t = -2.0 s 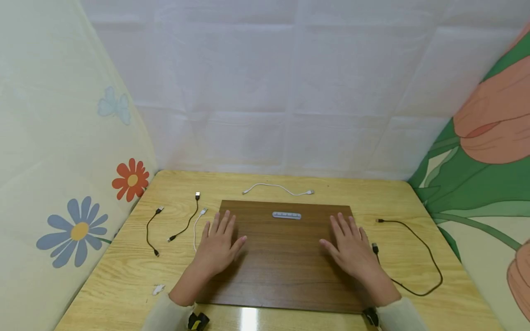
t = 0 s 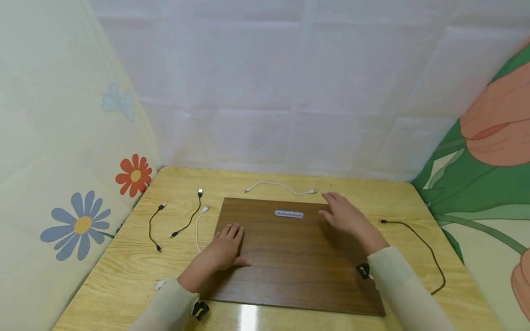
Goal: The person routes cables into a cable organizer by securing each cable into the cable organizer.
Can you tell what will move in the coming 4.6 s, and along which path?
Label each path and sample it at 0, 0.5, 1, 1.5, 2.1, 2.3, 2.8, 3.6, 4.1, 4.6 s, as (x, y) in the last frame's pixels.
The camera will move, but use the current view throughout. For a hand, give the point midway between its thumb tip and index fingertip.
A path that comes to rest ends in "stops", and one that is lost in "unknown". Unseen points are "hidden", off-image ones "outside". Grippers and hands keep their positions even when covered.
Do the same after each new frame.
long white USB cable: (282, 185) (282, 185) (282, 185) (282, 185) (280, 184) (279, 184) (279, 185) (278, 175) (280, 166) (292, 174)
right hand: (325, 203) (319, 199) (317, 195) (314, 195) (312, 195) (312, 195) (313, 196) (309, 177) (310, 159) (313, 150)

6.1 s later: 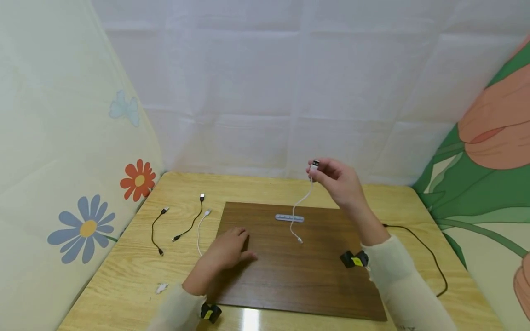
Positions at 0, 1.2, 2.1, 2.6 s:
long white USB cable: (295, 205) (287, 220) (291, 239) (294, 244)
left hand: (254, 246) (290, 248) (292, 266) (294, 269)
right hand: (312, 170) (304, 179) (302, 189) (301, 196)

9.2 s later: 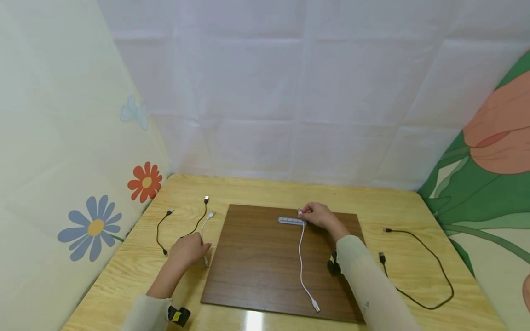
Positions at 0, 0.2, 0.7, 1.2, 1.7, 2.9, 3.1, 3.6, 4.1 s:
short white USB cable: (201, 235) (201, 238) (202, 238) (205, 234) (202, 225) (241, 212) (251, 212) (272, 212) (281, 219)
left hand: (204, 252) (202, 253) (201, 253) (201, 248) (203, 231) (243, 220) (253, 220) (274, 221) (282, 231)
right hand: (304, 217) (304, 217) (303, 217) (303, 216) (304, 215) (282, 214) (275, 214) (277, 207) (285, 197)

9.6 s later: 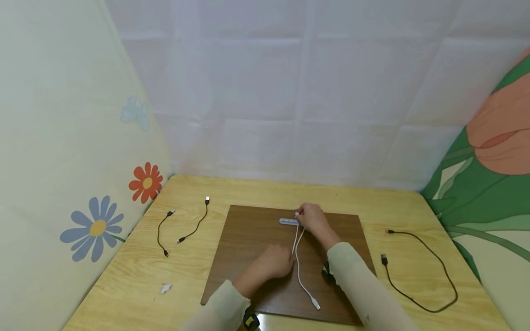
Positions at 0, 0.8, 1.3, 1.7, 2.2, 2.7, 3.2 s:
left hand: (293, 262) (294, 267) (295, 270) (286, 266) (248, 241) (218, 230) (197, 231)
right hand: (300, 218) (305, 214) (319, 222) (321, 225) stops

